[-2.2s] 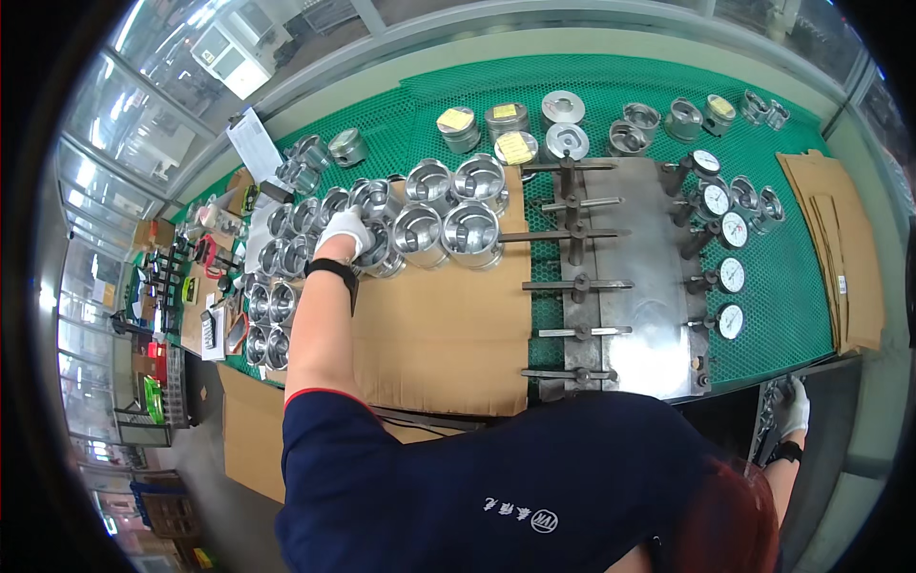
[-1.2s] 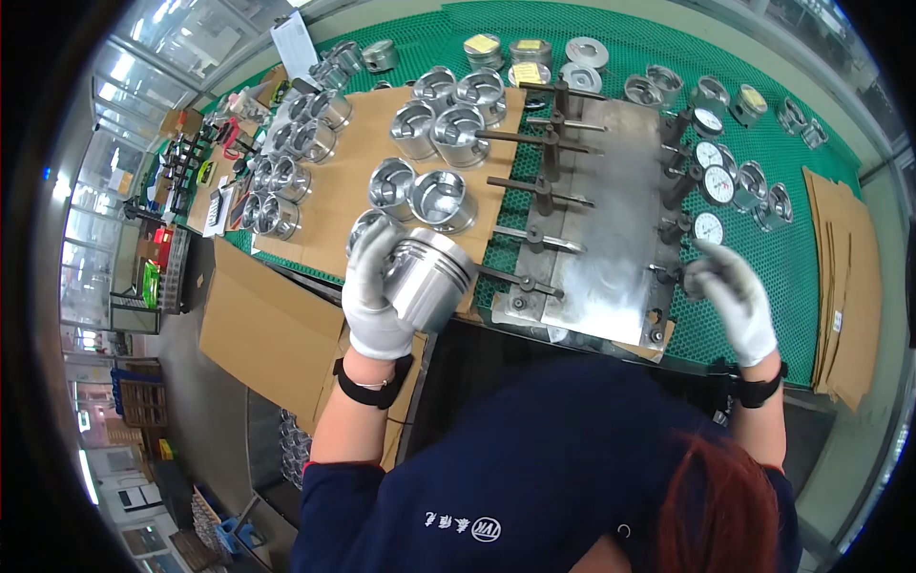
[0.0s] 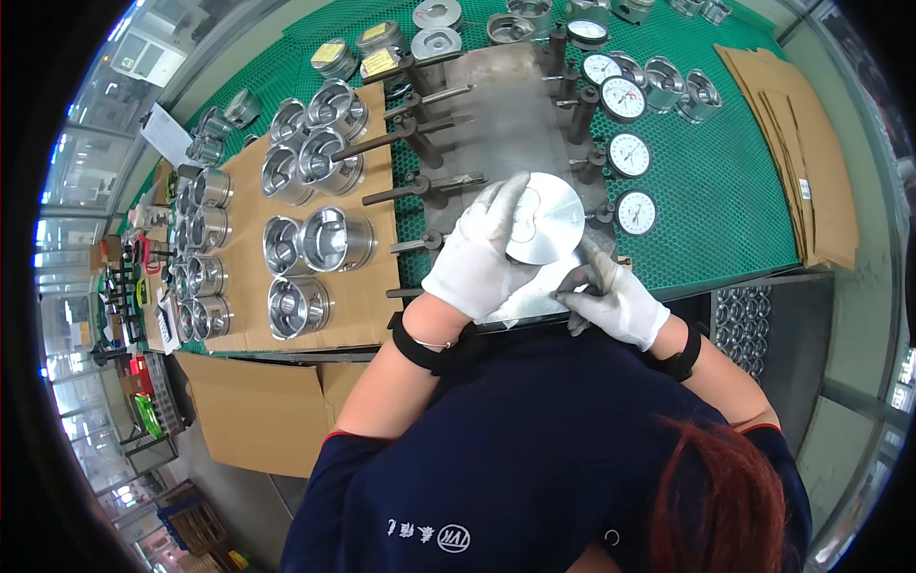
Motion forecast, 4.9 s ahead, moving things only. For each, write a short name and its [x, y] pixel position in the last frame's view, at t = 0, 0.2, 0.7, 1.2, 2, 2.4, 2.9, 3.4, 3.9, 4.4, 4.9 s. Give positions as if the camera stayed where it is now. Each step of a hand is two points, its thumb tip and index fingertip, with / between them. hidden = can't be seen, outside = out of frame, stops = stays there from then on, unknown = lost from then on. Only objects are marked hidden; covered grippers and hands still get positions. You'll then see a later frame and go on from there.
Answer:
silver aluminium piston: [541, 219] [542, 219] [542, 215] [739, 161] [728, 101] stops
silver aluminium piston: [298, 307] [298, 307] [298, 307] [298, 307] [321, 350] [506, 282] [538, 246] [540, 220] [539, 218] [636, 255] [740, 152]
left hand: [543, 265]/[524, 174] [542, 266]/[521, 175] [544, 261]/[520, 178] [396, 247]/[367, 198] [307, 320]/[304, 326] [442, 303]/[466, 296] [534, 286]/[524, 207] [545, 264]/[525, 181] [547, 260]/[523, 177] [490, 259]/[486, 201] [325, 281]/[313, 251]
right hand: [566, 304]/[573, 237] [564, 305]/[570, 238] [567, 301]/[574, 231] [747, 188]/[735, 170] [743, 135]/[733, 137] [574, 337]/[548, 208] [558, 289]/[553, 199] [569, 298]/[573, 233] [564, 295]/[575, 232] [677, 245]/[653, 199] [746, 153]/[739, 157]

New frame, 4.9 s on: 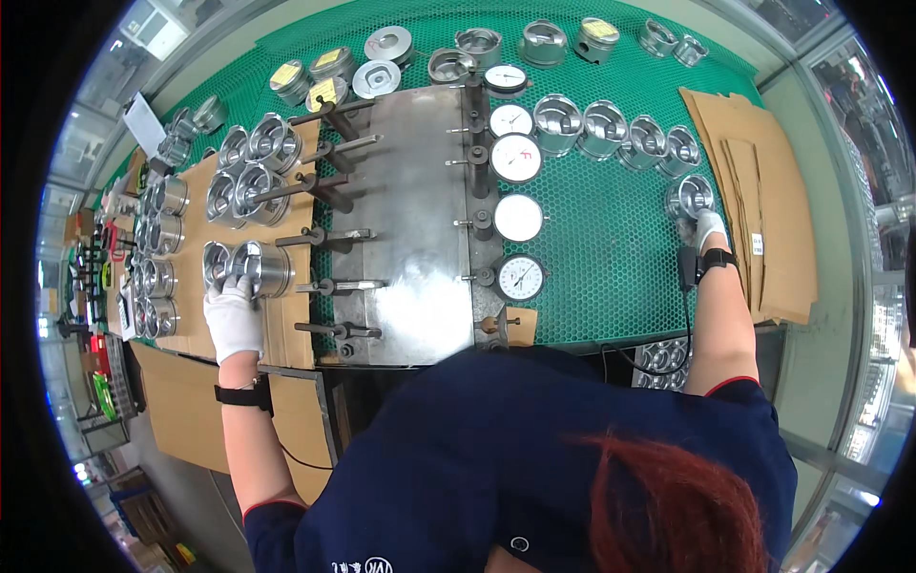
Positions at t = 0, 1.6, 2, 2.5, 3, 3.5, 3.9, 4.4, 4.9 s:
silver aluminium piston: [261, 268] [425, 287] [426, 276] [428, 273] [440, 320] [705, 251] [699, 231] stops
silver aluminium piston: [219, 266] [219, 266] [219, 266] [219, 266] [219, 266] [226, 269] [226, 291] [386, 354] [407, 311]
left hand: [254, 304]/[245, 275] [430, 323]/[413, 248] [428, 317]/[409, 235] [427, 315]/[407, 234] [411, 320]/[412, 283] [231, 288]/[223, 267] [234, 308]/[220, 299] [345, 337]/[389, 326] [431, 335]/[405, 260]
right hand: [695, 203]/[687, 206] [453, 354]/[473, 284] [452, 346]/[476, 281] [448, 344]/[476, 283] [457, 339]/[480, 273] [703, 258]/[698, 256] [711, 235]/[701, 245] [420, 393]/[412, 276] [450, 351]/[463, 269]

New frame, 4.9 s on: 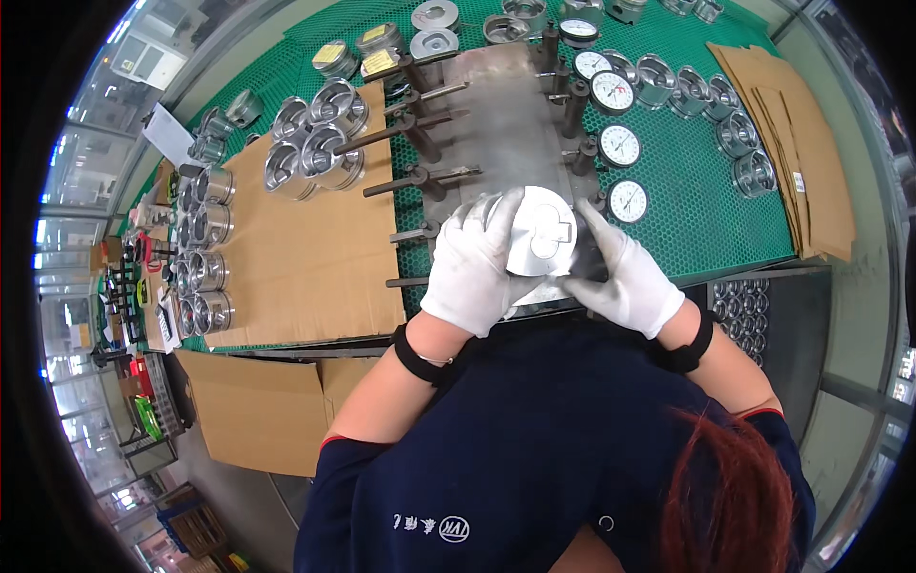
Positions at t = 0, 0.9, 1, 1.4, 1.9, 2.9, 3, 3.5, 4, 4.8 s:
silver aluminium piston: [535, 232] [534, 203] [550, 245] [746, 213] [759, 231] [769, 217] stops
silver aluminium piston: [332, 156] [332, 156] [332, 156] [332, 156] [321, 174] [411, 294] [492, 272] [539, 234] [538, 209] [549, 250]
silver aluminium piston: [338, 107] [338, 107] [338, 107] [338, 107] [328, 121] [328, 219] stops
silver aluminium piston: [293, 120] [293, 120] [293, 120] [293, 120] [284, 126] [281, 224] stops
left hand: [541, 271]/[521, 188] [535, 243]/[520, 168] [535, 245]/[523, 189] [297, 139]/[279, 116] [310, 165]/[310, 135] [407, 292]/[343, 250] [473, 282]/[435, 220] [541, 274]/[526, 193] [536, 252]/[523, 169] [531, 248]/[526, 200]
right hand: [565, 283]/[572, 198] [557, 290]/[568, 226] [566, 285]/[585, 205] [760, 235]/[755, 211] [758, 234]/[754, 239] [531, 297]/[497, 185] [515, 365]/[491, 188] [555, 271]/[547, 189] [558, 285]/[570, 229] [582, 269]/[590, 196]

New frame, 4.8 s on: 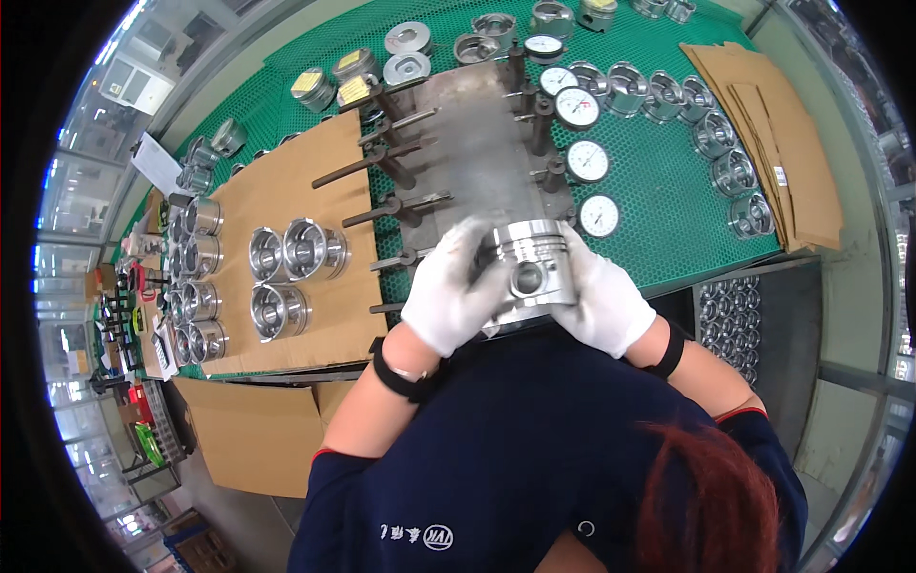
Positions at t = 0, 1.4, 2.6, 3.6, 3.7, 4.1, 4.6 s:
silver aluminium piston: [528, 268] [687, 133] stops
silver aluminium piston: [279, 311] [481, 284] [508, 229] [648, 139] [648, 133] stops
silver aluminium piston: [313, 249] [313, 249] [313, 249] [312, 257] [315, 275] [379, 305] [504, 259]
left hand: [504, 271]/[497, 224] [405, 299]/[436, 284] [523, 271]/[485, 189] [320, 288]/[309, 276] [330, 297]/[315, 292] [348, 314]/[350, 296] [501, 295]/[481, 223]
right hand: [557, 287]/[562, 215] [511, 335]/[495, 214] [537, 305]/[546, 241] [652, 144]/[643, 151] [649, 136]/[640, 144] [625, 189]/[612, 145] [519, 294]/[504, 207]

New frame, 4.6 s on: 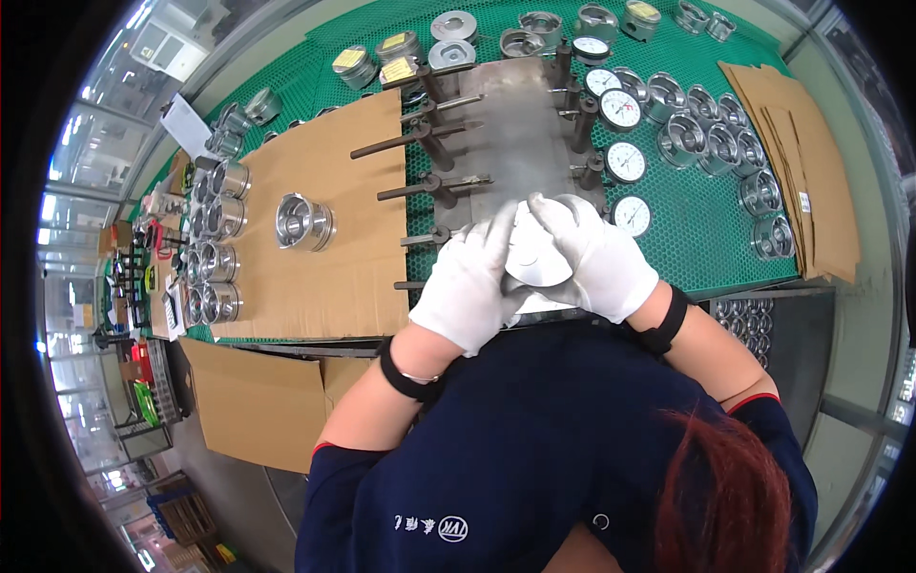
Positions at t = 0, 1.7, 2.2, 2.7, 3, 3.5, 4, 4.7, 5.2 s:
silver aluminium piston: [537, 246] [739, 163] hidden hidden hidden [643, 133] stops
silver aluminium piston: [303, 222] [280, 226] [287, 253] [446, 265] [549, 255] [539, 229] [540, 216] [612, 258] [737, 203]
left hand: [528, 283]/[518, 209] [317, 221]/[292, 200] [315, 254]/[312, 251] [429, 252]/[446, 243] [516, 275]/[500, 221] [540, 273]/[526, 190] [543, 263]/[527, 175] [566, 270]/[578, 226] [834, 474]/[806, 471]
right hand: [546, 284]/[541, 197] [751, 193]/[743, 180] [645, 134]/[632, 137] [620, 224]/[608, 156] [569, 286]/[573, 181] [573, 290]/[573, 239] [565, 294]/[574, 239] [643, 280]/[637, 215] [742, 216]/[731, 218]

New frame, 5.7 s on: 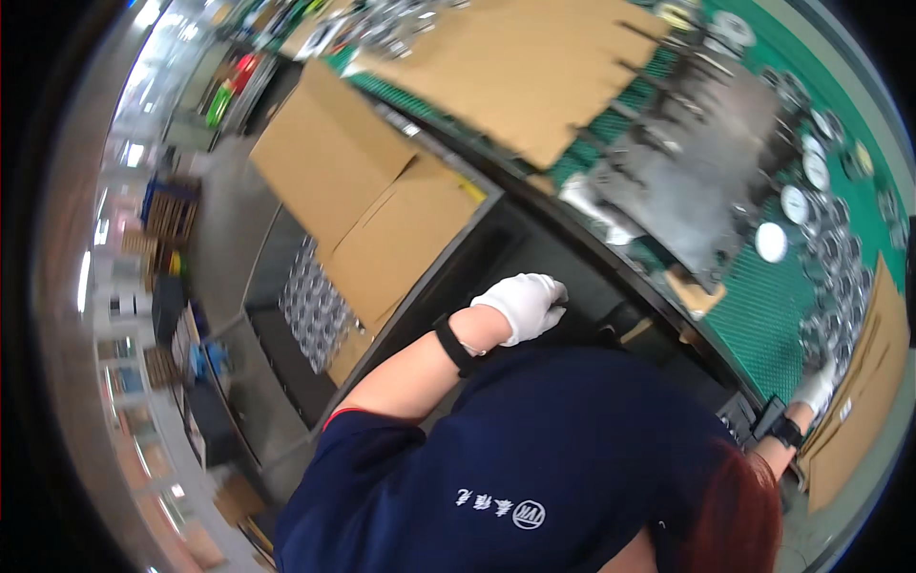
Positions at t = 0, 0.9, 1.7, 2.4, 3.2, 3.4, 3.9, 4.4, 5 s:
bunch of four silver pistons: hidden [280, 365] [307, 351] [324, 352] [314, 360] [304, 344] [312, 248] [461, 0] outside
bunch of three silver pistons: hidden [329, 321] [329, 321] [340, 321] [307, 282] [297, 212] [553, 21] [600, 13] [598, 7]
left hand: [558, 312]/[558, 301] [343, 396]/[346, 393] [322, 360]/[317, 349] [335, 354]/[333, 345] [317, 358]/[324, 354] [307, 357]/[303, 347] [310, 265]/[310, 245] [464, 5]/outside outside
right hand: [830, 349]/[828, 336] [355, 252]/[358, 230] [336, 328]/[331, 315] [347, 327]/[344, 320] [322, 297]/[316, 279] [308, 231]/[314, 208] [546, 20]/[574, 11] [590, 14]/[600, 11] [588, 16]/[603, 9]

